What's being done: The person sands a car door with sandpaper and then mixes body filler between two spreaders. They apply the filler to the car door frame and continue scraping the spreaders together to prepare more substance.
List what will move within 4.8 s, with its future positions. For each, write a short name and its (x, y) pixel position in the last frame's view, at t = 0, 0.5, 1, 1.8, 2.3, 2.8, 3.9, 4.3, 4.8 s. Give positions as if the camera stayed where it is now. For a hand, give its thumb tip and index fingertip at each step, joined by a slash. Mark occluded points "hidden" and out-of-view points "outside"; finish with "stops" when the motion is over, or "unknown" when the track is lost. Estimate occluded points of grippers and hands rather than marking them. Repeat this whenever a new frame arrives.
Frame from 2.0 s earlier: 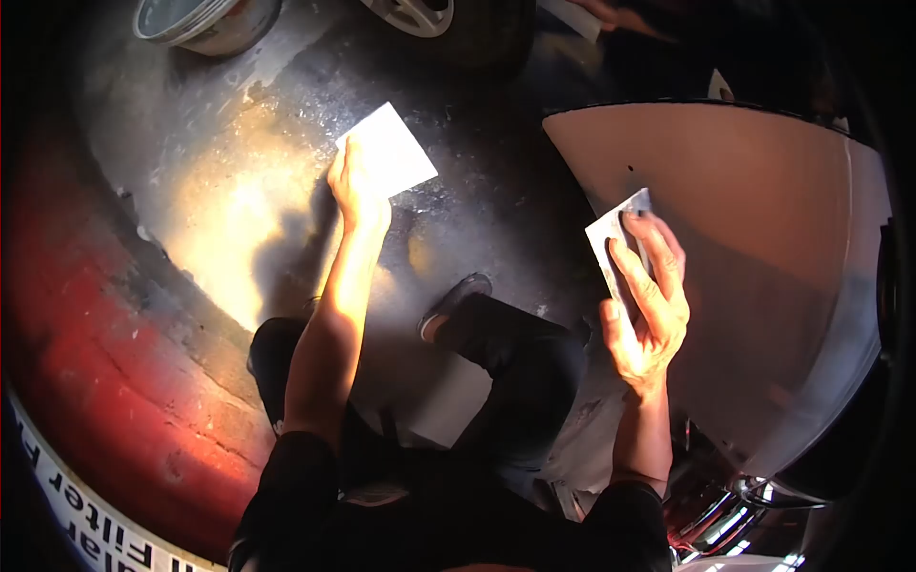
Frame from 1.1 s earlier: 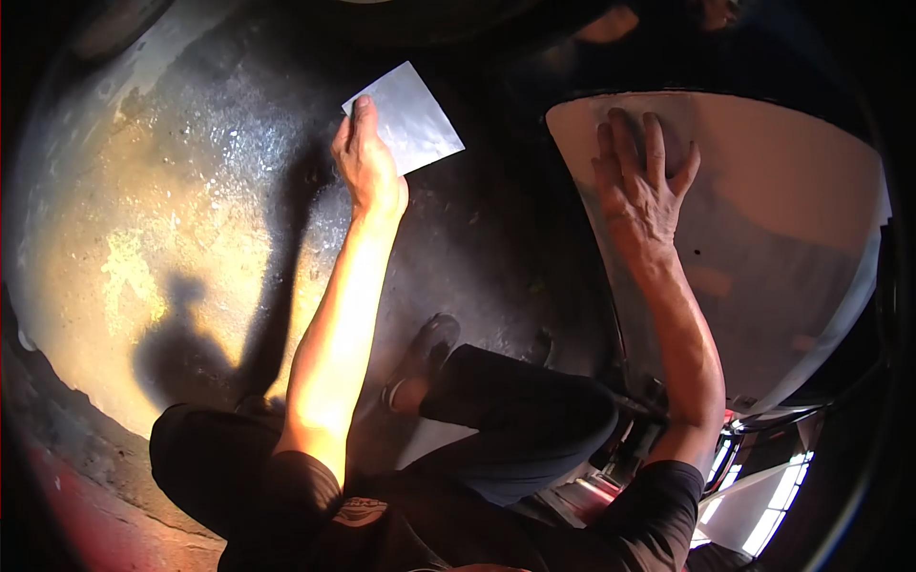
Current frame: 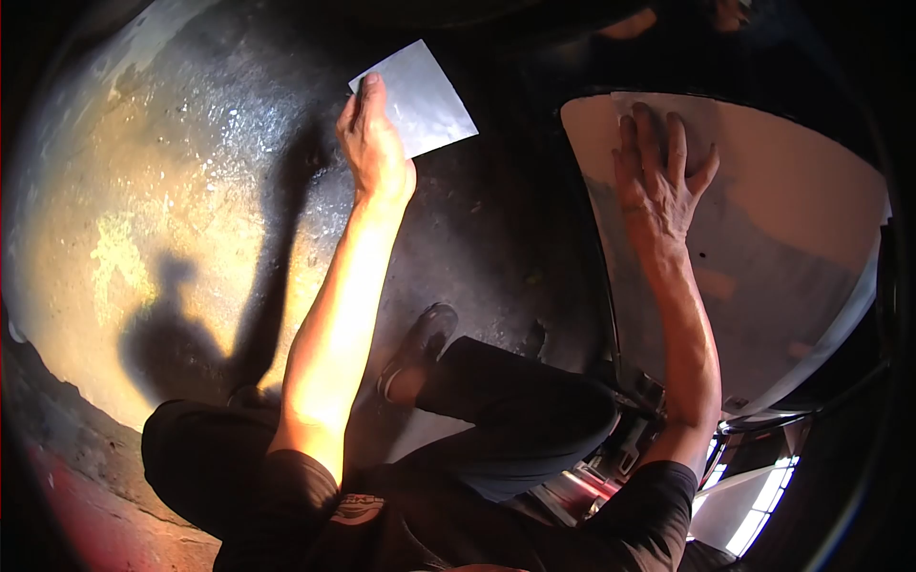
square metal filler spreader: (415, 100) (407, 93) (411, 96) (410, 100) (408, 97) (407, 98) (433, 114) (437, 113) (441, 115)
square metal filler spreader: (663, 133) (664, 146) (655, 134) (650, 138) (655, 170) (645, 137) (651, 161) (637, 131) (644, 133)
left hand: (367, 73)/(389, 72) (356, 68)/(381, 66) (361, 70)/(377, 65) (358, 72)/(385, 66) (354, 70)/(382, 66) (351, 72)/(378, 64) (382, 81)/(406, 80) (387, 82)/(409, 77) (393, 86)/(412, 80)
right hand: (632, 163)/(629, 126) (628, 176)/(627, 137) (623, 164)/(618, 127) (615, 167)/(610, 130) (618, 196)/(617, 161) (610, 162)/(605, 120) (613, 189)/(612, 147) (612, 159)/(604, 118) (614, 165)/(607, 123)

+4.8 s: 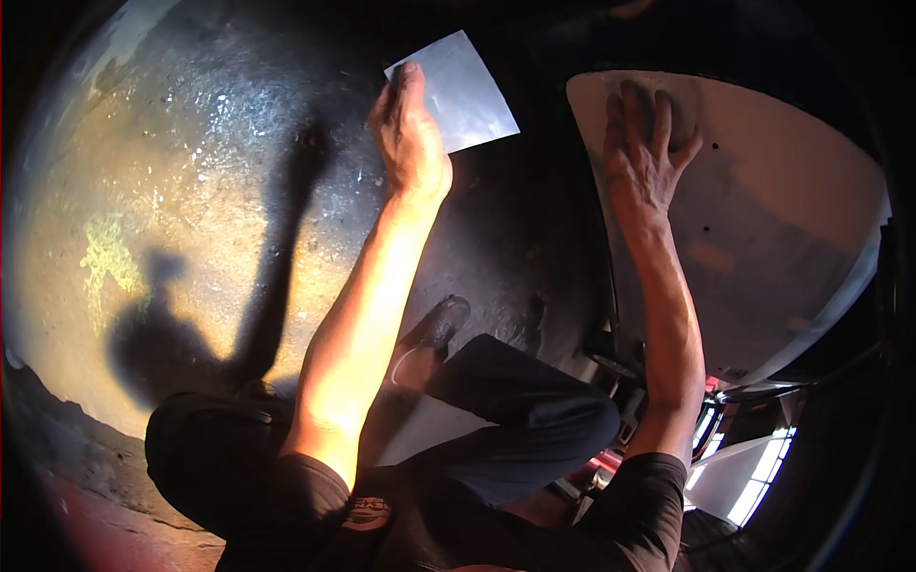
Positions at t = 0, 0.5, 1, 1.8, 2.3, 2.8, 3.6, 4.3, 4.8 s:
square metal filler spreader: (454, 94) (448, 93) (444, 86) (449, 84) (456, 97) (451, 94) (453, 99) (456, 100) (472, 105)
square metal filler spreader: (654, 114) (666, 184) (689, 132) (707, 143) (690, 204) (656, 119) (652, 142) (650, 216) (712, 133)
left hand: (404, 64)/(420, 57) (403, 61)/(417, 56) (393, 52)/(408, 50) (401, 52)/(415, 50) (418, 64)/(421, 62) (405, 62)/(418, 62) (413, 66)/(425, 66) (416, 66)/(427, 67) (432, 68)/(446, 70)
right hand: (623, 144)/(617, 104) (637, 202)/(637, 167) (652, 158)/(652, 113) (669, 155)/(673, 118) (667, 216)/(672, 184) (622, 150)/(617, 108) (624, 162)/(623, 132) (626, 237)/(629, 204) (675, 156)/(687, 121)

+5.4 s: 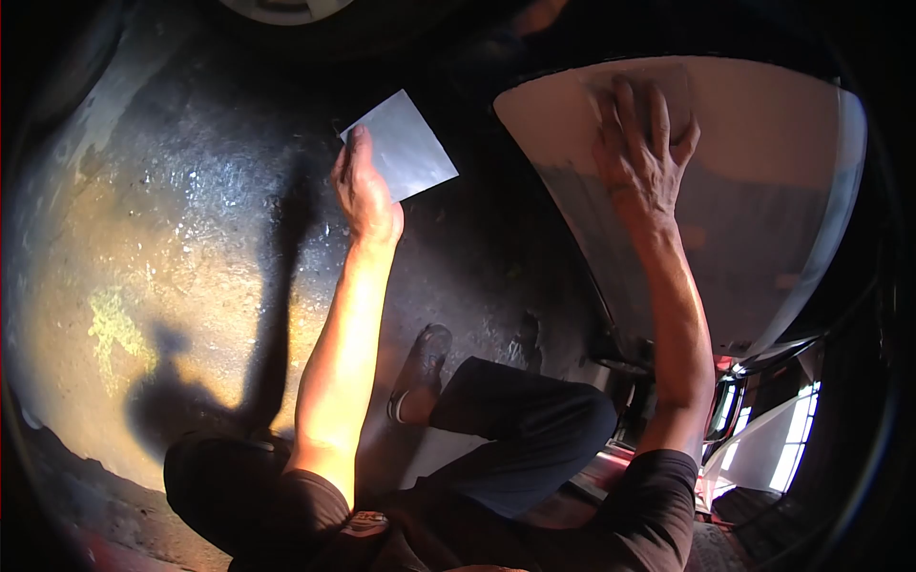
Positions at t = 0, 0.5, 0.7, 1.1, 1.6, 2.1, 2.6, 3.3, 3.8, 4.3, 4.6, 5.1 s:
square metal filler spreader: (399, 147) (401, 147) (413, 153) (508, 203) (516, 206) (526, 222) (475, 178) (466, 256) (404, 248) (401, 235) stops
square metal filler spreader: (641, 106) (655, 183) (651, 217) (634, 249) (550, 262) (587, 241) (608, 210) (819, 163) (734, 135) (676, 132) (664, 117) (610, 110)
left hand: (355, 124)/(371, 119) (355, 124)/(371, 119) (372, 129)/(385, 123) (485, 169)/(485, 163) (506, 188)/(516, 188) (510, 186)/(521, 184) (457, 137)/(471, 137) (466, 200)/(480, 203) (404, 200)/(423, 199) (396, 180)/(417, 180) (392, 177)/(416, 179) (385, 172)/(409, 174)
right hand: (609, 135)/(605, 99) (630, 201)/(630, 174) (629, 239)/(634, 206) (682, 282)/(655, 231) (539, 296)/(534, 264) (586, 256)/(582, 236) (622, 216)/(620, 205) (828, 181)/(828, 166) (748, 146)/(754, 131) (692, 133)/(707, 112) (684, 119)/(696, 90) (628, 110)/(638, 83)

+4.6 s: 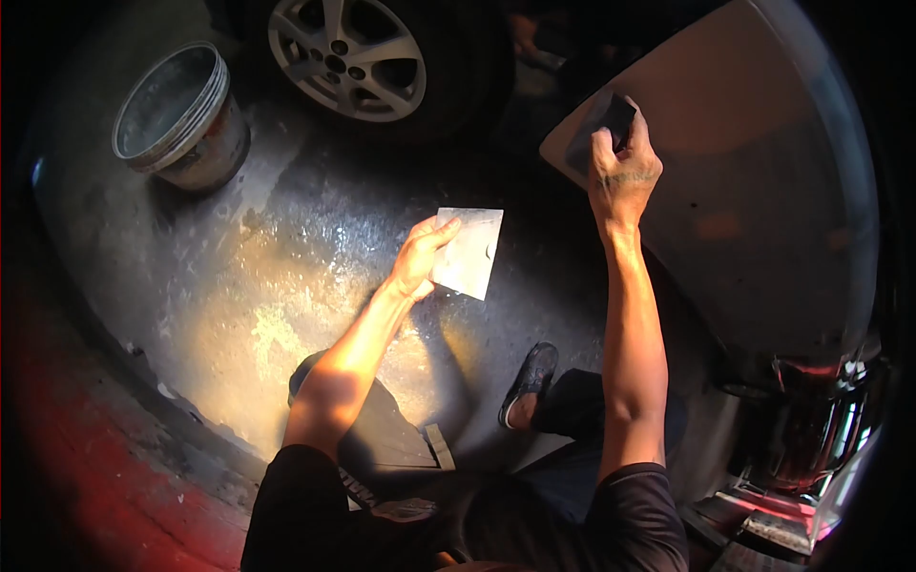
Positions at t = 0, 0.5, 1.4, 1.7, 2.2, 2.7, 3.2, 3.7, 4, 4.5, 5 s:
square metal filler spreader: (467, 252) (463, 250) (461, 251) (461, 250) (462, 250) (457, 247) (453, 232) (458, 252) (453, 241) (463, 251) (475, 266)
square metal filler spreader: (600, 136) (575, 145) (558, 155) (554, 157) (549, 161) (531, 185) (499, 273) (495, 253) (492, 285) (503, 280) (505, 280)
left hand: (456, 220)/(473, 219) (449, 218)/(467, 217) (448, 219)/(466, 217) (447, 218)/(465, 216) (447, 217)/(463, 218) (440, 216)/(456, 214) (436, 212)/(449, 204) (442, 222)/(461, 240) (431, 220)/(447, 229) (443, 229)/(456, 225) (457, 238)/(472, 251)
right hand: (610, 131)/(622, 102) (583, 140)/(592, 116) (564, 151)/(573, 126) (559, 154)/(568, 128) (554, 160)/(563, 132) (542, 181)/(550, 159) (511, 275)/(498, 252) (497, 281)/(476, 259) (509, 312)/(486, 288) (519, 307)/(499, 274) (497, 309)/(487, 281)

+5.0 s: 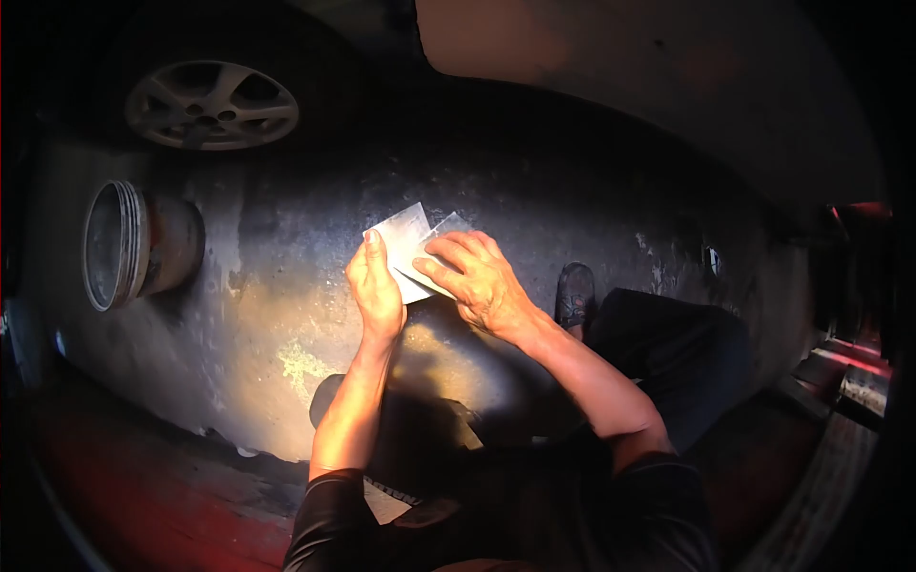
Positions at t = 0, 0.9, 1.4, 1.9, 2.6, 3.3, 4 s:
square metal filler spreader: (404, 249) (412, 249) (364, 233) (402, 245) (378, 226) (363, 230) (377, 250)
square metal filler spreader: (445, 249) (471, 226) (458, 287) (480, 278) (457, 286) (466, 250) (364, 180)
left hand: (363, 232)/(396, 233) (375, 225)/(405, 234) (325, 229)/(360, 224) (369, 230)/(388, 216) (338, 221)/(375, 224) (331, 222)/(360, 219) (349, 232)/(375, 248)
right hand: (454, 283)/(418, 263) (499, 256)/(457, 225) (488, 306)/(452, 288) (516, 288)/(471, 258) (485, 297)/(453, 279) (483, 284)/(444, 256) (400, 208)/(359, 177)

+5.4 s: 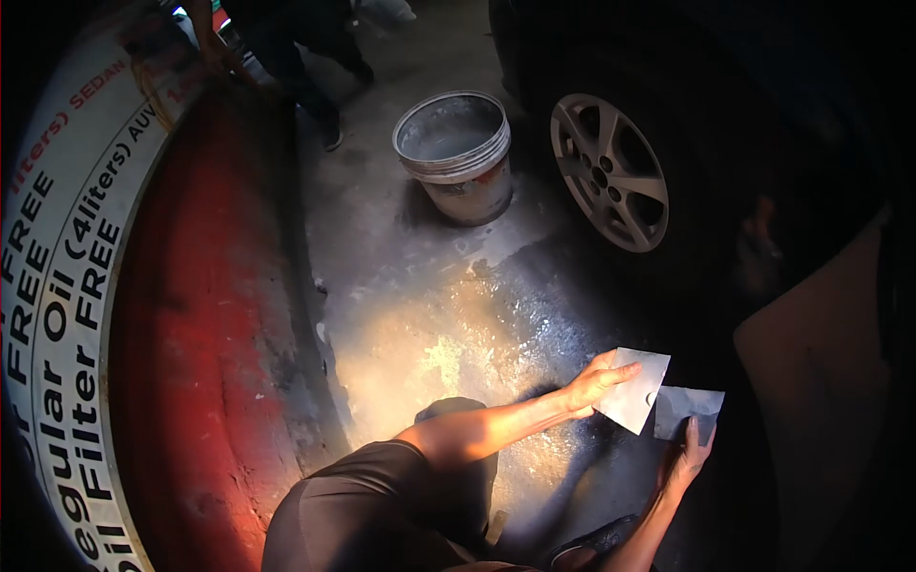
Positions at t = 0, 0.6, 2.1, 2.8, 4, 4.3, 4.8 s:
square metal filler spreader: (688, 416) (706, 409) hidden hidden hidden hidden hidden
left hand: (638, 365)/(645, 359) (605, 374)/(617, 368) unknown
right hand: (695, 418)/(700, 406) (727, 417)/(712, 401) unknown

